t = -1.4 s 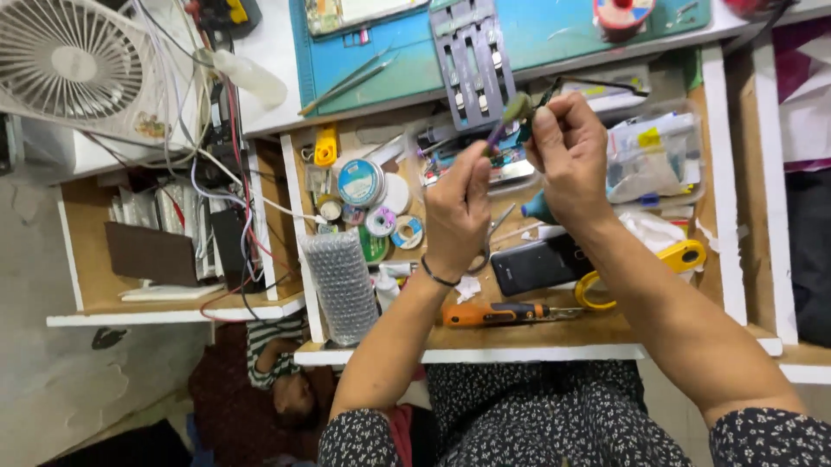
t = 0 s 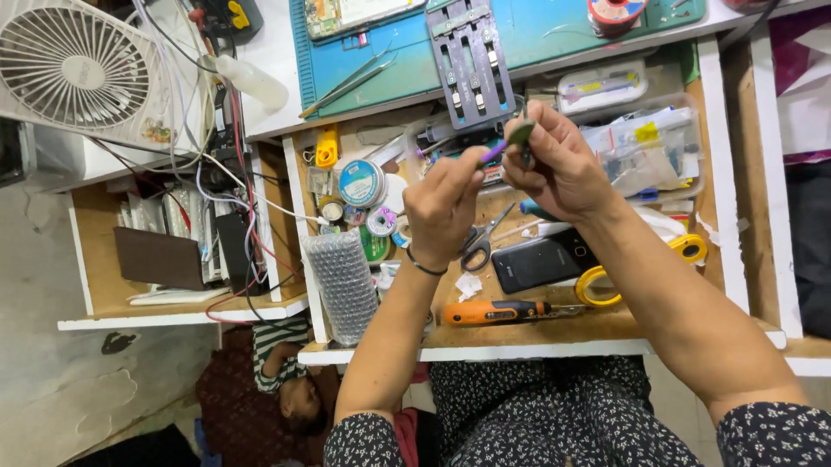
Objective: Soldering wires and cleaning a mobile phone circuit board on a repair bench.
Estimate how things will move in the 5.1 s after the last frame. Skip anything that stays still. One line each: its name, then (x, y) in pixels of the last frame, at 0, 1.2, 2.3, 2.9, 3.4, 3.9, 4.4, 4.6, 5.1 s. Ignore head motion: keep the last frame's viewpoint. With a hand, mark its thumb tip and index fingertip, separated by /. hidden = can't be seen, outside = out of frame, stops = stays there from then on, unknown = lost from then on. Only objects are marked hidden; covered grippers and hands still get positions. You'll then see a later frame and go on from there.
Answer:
purple and green toothbrush: (493, 153) (460, 135) (445, 131) (476, 136) (480, 136) (462, 135) (450, 139) (452, 137) (457, 134)
small green circuit board with black flex cable: (526, 145) (502, 131) (524, 134) (513, 147) (513, 149) (507, 153) (509, 153) (511, 152) (523, 112)
left hand: (479, 170)/(487, 146) (486, 157)/(485, 160) (439, 149)/(461, 146) (489, 159)/(497, 173) (491, 164)/(502, 176) (483, 169)/(487, 161) (470, 174)/(465, 170) (470, 174)/(467, 170) (451, 158)/(459, 141)
right hand: (534, 123)/(533, 136) (502, 136)/(499, 153) (549, 109)/(535, 156) (533, 118)/(523, 164) (536, 119)/(521, 164) (531, 141)/(486, 130) (514, 136)/(496, 178) (500, 149)/(498, 183) (542, 98)/(512, 137)

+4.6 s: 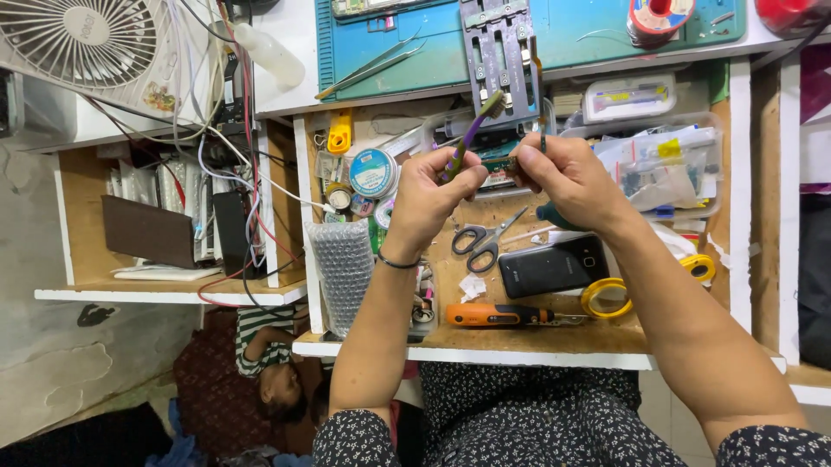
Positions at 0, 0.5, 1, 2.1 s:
purple and green toothbrush: (470, 134) (477, 130) (447, 129) (424, 133)
small green circuit board with black flex cable: (530, 153) (546, 113) (493, 172) (522, 161)
left hand: (485, 173)/(482, 168) (470, 155)/(478, 138) (469, 155)/(478, 163) (452, 149)/(460, 158)
right hand: (520, 149)/(513, 184) (567, 101)/(531, 138) (506, 177)/(487, 154) (520, 152)/(518, 178)

